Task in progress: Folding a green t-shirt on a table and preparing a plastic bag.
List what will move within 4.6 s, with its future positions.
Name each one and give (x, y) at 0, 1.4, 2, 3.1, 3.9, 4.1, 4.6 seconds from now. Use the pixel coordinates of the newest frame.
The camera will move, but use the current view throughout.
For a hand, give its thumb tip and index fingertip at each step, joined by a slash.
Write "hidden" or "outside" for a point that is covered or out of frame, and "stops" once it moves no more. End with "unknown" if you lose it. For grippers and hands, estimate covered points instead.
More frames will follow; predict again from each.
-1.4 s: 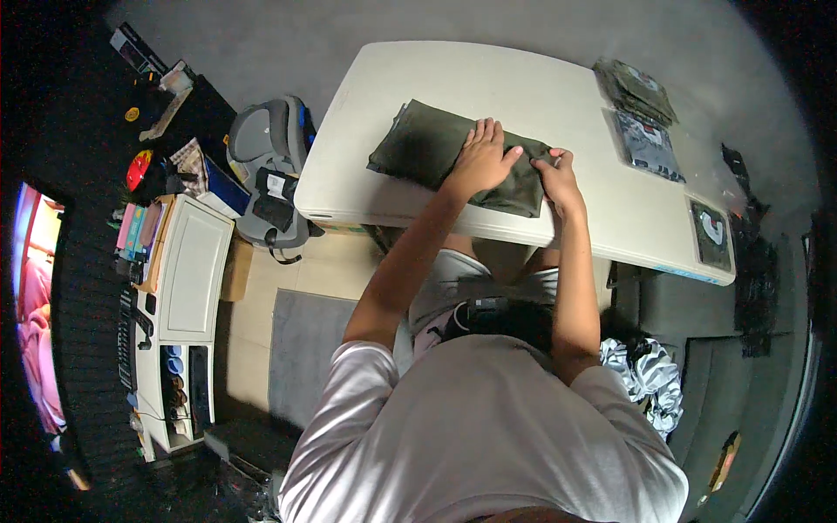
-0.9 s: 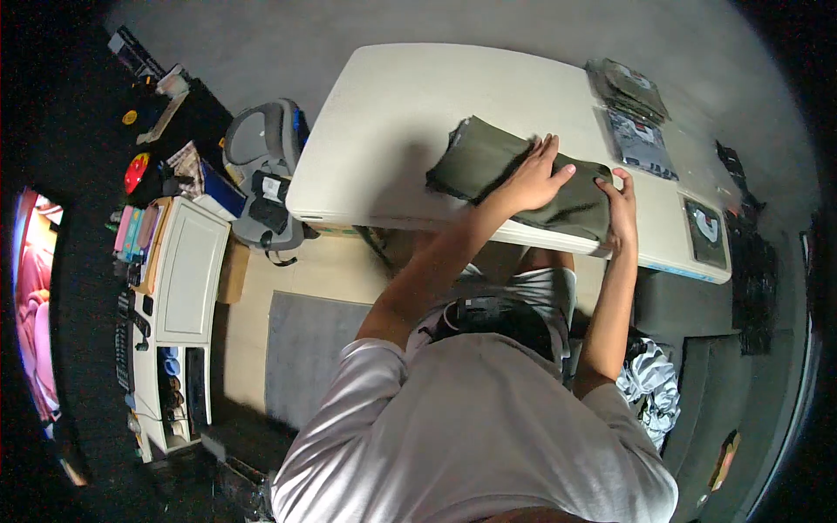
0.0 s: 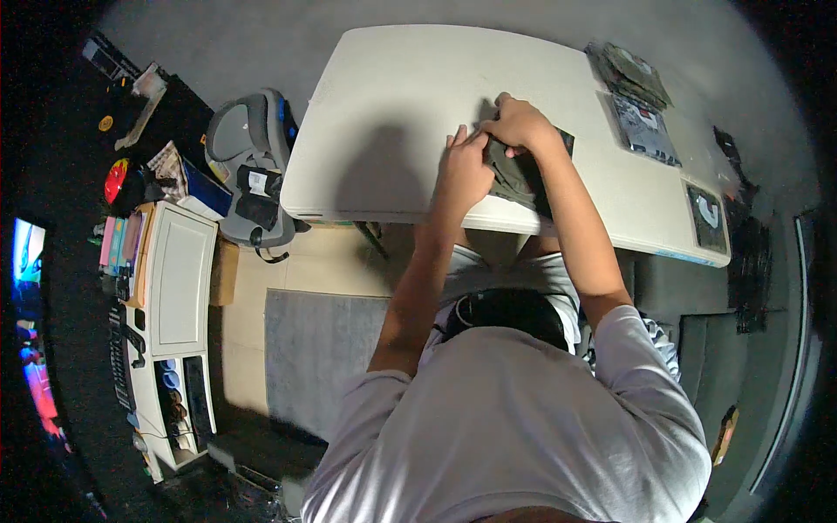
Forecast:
green t-shirt: (526, 167) (552, 84) (528, 132) (529, 136) (543, 139) stops
clear plastic bag: (698, 144) (698, 144) (698, 144) (698, 144) (698, 144) (698, 144) (712, 154)
left hand: (485, 152)/(489, 130) (498, 88)/(515, 75) (509, 120)/(509, 95) (510, 144)/(498, 112) (503, 128)/(497, 99) (504, 113)/(505, 90) (510, 115)/(508, 95)
right hand: (490, 120)/(500, 108) (573, 103)/(574, 90) (517, 107)/(522, 93) (505, 115)/(511, 95) (600, 105)/(603, 89) (687, 124)/(695, 119) (702, 152)/(704, 153)

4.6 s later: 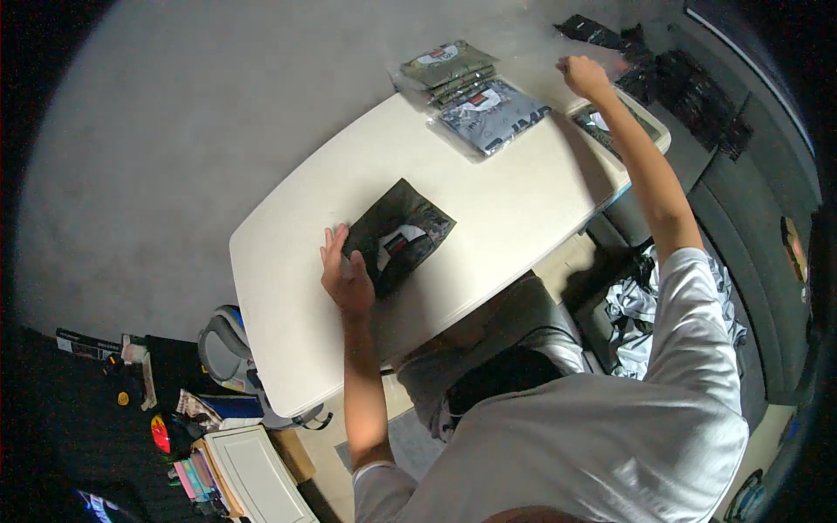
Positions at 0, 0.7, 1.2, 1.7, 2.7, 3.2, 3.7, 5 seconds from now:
clear plastic bag: (569, 59) (627, 36) (640, 110) (634, 145) (559, 134) (500, 152) (505, 133) (480, 142)
left hand: (357, 248)/(346, 229) (413, 70)/(341, 22) (474, 62)/outside (353, 77)/outside (303, 106)/(361, 80) (245, 143)/(270, 146) (311, 152)/(328, 118) (362, 221)/(388, 205)

